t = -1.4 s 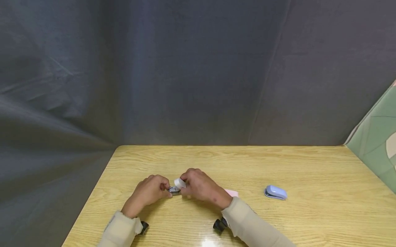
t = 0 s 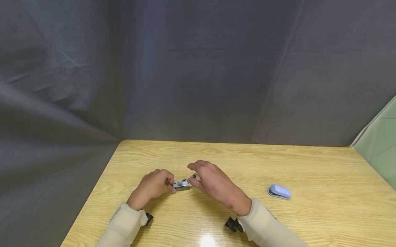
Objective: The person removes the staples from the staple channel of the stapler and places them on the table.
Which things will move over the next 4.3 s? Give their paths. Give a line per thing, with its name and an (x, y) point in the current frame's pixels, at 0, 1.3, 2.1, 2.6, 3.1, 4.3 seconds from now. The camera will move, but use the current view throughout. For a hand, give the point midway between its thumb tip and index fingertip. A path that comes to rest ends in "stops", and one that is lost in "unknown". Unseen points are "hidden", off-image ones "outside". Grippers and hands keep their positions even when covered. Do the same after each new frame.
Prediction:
white mini stapler: (183, 185) (179, 186) (178, 186) (178, 186) (177, 186) (175, 186)
right hand: (192, 174) (189, 187) (189, 187) (190, 186) (189, 188) (186, 190)

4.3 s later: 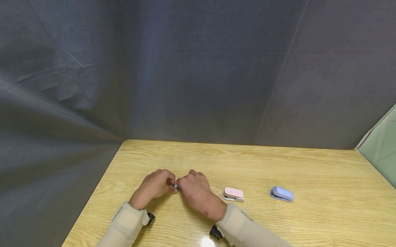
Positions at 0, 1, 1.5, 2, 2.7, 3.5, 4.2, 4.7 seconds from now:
white mini stapler: (176, 187) (176, 186) (197, 173) (196, 172) (186, 180) stops
left hand: (179, 191) (179, 190) (180, 190) (180, 190) (179, 190) (180, 191) (176, 189) (194, 199)
right hand: (187, 190) (183, 189) (179, 189) (181, 189) (186, 195) (192, 206) (195, 207) (210, 201)

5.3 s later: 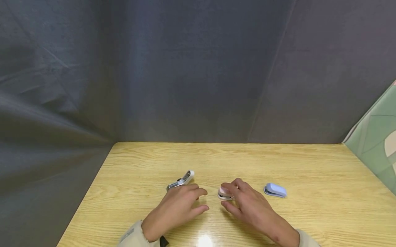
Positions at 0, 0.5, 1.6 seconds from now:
left hand: (211, 202) (219, 195) (223, 194)
right hand: (226, 195) (237, 193) (236, 191)

